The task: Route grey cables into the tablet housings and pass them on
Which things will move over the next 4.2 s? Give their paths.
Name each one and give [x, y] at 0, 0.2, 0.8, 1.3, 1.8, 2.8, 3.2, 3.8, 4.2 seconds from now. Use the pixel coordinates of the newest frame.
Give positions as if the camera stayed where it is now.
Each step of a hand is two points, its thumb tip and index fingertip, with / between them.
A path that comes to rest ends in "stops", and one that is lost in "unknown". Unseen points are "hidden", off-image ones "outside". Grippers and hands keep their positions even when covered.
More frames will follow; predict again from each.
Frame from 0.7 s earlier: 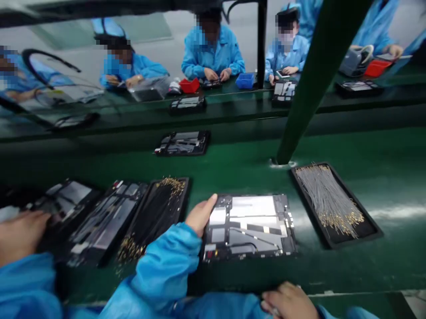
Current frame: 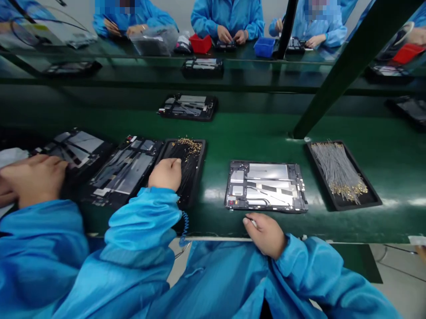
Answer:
white pressing tool: [253, 222] [252, 213] [258, 207] [269, 223] [263, 198] [248, 201] [259, 194] [256, 200] [259, 203]
thin black cable: hidden hidden [235, 202] [250, 202] [217, 205] [244, 201] [228, 200] [238, 205] [236, 204]
left hand: [179, 161]/[180, 162] [199, 169]/[200, 170] [229, 209]/[233, 204] [246, 207]/[249, 203] [246, 205]/[247, 201] [245, 208]/[247, 206] [218, 194]/[219, 196] [245, 213]/[247, 209] [245, 214]/[247, 210]
right hand: [245, 220]/[242, 216] [244, 211]/[241, 208] [247, 206]/[243, 206] [259, 200]/[256, 195] [269, 192]/[269, 182] [249, 188]/[246, 192] [267, 175]/[261, 179] [250, 181]/[247, 181] [245, 188]/[241, 184]

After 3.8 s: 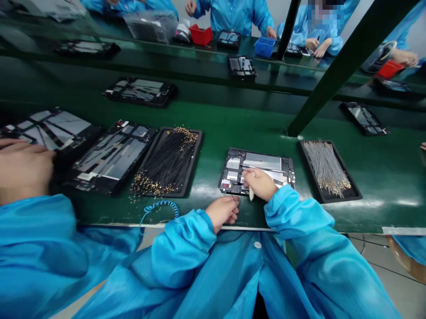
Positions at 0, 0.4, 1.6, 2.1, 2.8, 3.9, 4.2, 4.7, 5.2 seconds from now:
white pressing tool: [251, 191] [253, 194] hidden [336, 206] hidden [285, 195] [284, 195] [283, 193] [304, 205]
thin grey cable: hidden hidden [328, 180] [333, 187] [246, 206] [269, 195] [271, 194] [268, 190] [265, 196]
left hand: [239, 204]/[241, 201] [239, 204]/[241, 202] [233, 197]/[236, 198] [250, 217]/[247, 211] [273, 214]/[277, 213] [269, 197]/[268, 198] [268, 197]/[269, 199] [266, 197]/[269, 199] [221, 165]/[214, 163]
right hand: [246, 172]/[243, 173] [240, 180]/[236, 177] [330, 187]/[328, 187] [348, 201]/[338, 200] [278, 213]/[275, 217] [294, 191]/[292, 185] [295, 190]/[291, 185] [276, 187]/[270, 189] [316, 185]/[308, 187]

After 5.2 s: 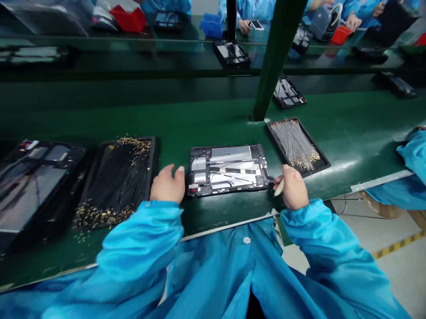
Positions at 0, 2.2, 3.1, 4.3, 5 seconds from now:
white pressing tool: [279, 187] hidden [259, 182] stops
left hand: [185, 169]/[179, 168] [203, 203]/[207, 202] [187, 196]/[203, 200] [189, 196]/[203, 201] [189, 197]/[205, 199]

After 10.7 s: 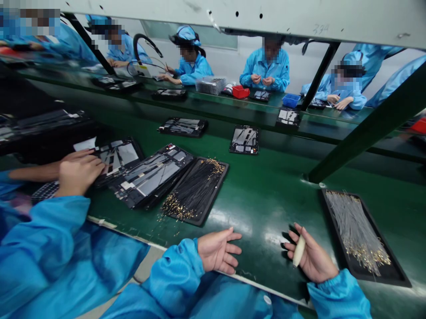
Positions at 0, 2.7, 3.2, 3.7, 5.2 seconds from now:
white pressing tool: [299, 251] [319, 288] [278, 278] [265, 287] [260, 230]
thin black cable: hidden hidden [250, 230] [247, 252] [217, 233]
right hand: [300, 229]/[296, 225] [324, 269]/[321, 259] [271, 242]/[266, 235] [253, 252]/[247, 257] [267, 219]/[260, 218]

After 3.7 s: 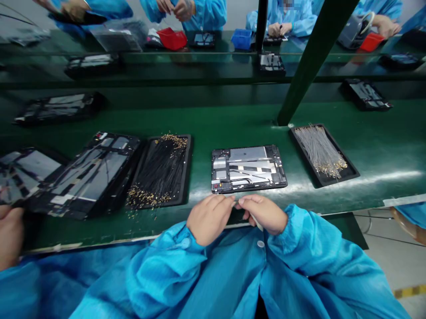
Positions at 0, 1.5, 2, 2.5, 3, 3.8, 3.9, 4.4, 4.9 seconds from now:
white pressing tool: [256, 221] [242, 182] [243, 180] [236, 178] [243, 181] [224, 181] [227, 178] [229, 174] [226, 179]
thin black cable: [234, 203] [203, 201] [202, 201] [227, 185] [213, 194] [203, 195] [204, 195] [226, 201] [227, 197]
left hand: [230, 205]/[233, 200] [233, 190]/[234, 190] [234, 190]/[234, 190] [232, 191]/[233, 191] [203, 188]/[207, 191] [215, 201]/[213, 203] [215, 201]/[214, 202] [236, 214]/[236, 211] [234, 210]/[235, 208]
right hand: [239, 201]/[236, 207] [245, 170]/[239, 173] [246, 166]/[242, 172] [231, 176]/[230, 182] [246, 165]/[243, 167] [219, 184]/[224, 181] [220, 179]/[224, 179] [221, 177]/[223, 174] [218, 186]/[221, 181]

